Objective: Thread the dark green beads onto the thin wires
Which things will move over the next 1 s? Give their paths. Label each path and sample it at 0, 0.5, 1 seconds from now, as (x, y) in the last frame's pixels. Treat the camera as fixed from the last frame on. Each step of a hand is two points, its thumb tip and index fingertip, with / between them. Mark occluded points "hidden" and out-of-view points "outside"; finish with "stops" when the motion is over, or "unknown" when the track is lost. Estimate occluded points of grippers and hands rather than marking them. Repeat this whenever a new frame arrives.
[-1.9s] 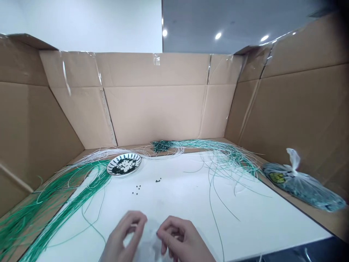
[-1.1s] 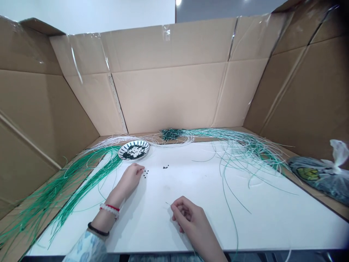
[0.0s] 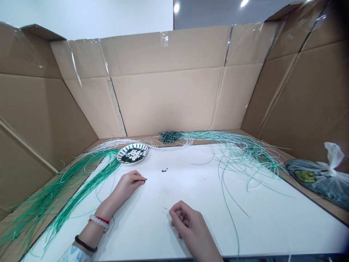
pinch of dark green beads: (145, 180) (145, 181) (146, 195)
left hand: (146, 180)/(145, 180) (147, 181)/(146, 183) (146, 195)/(146, 201)
right hand: (168, 210)/(171, 220) (168, 212)/(170, 221) (162, 210)/(162, 219)

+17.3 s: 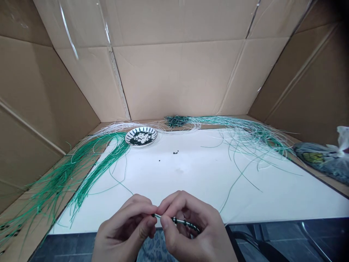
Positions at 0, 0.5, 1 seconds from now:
right hand: (158, 221)/(164, 224) (158, 217)/(163, 223) (157, 212)/(165, 222)

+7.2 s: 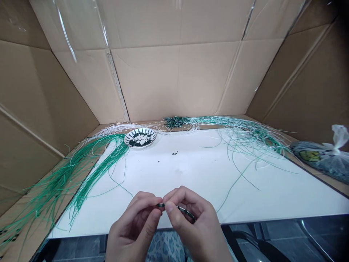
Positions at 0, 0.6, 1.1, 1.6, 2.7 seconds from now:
thin wire strung with beads: (179, 209) (179, 208) (177, 203) (196, 189) (206, 186)
pinch of dark green beads: (160, 206) (160, 207) (167, 203) hidden hidden
left hand: (161, 208)/(161, 204) (162, 206)/(165, 208) (167, 202)/(164, 209) unknown
right hand: (162, 204)/(168, 213) (159, 205)/(159, 211) (160, 205)/(161, 204) (181, 186)/(184, 193) (195, 180)/(195, 186)

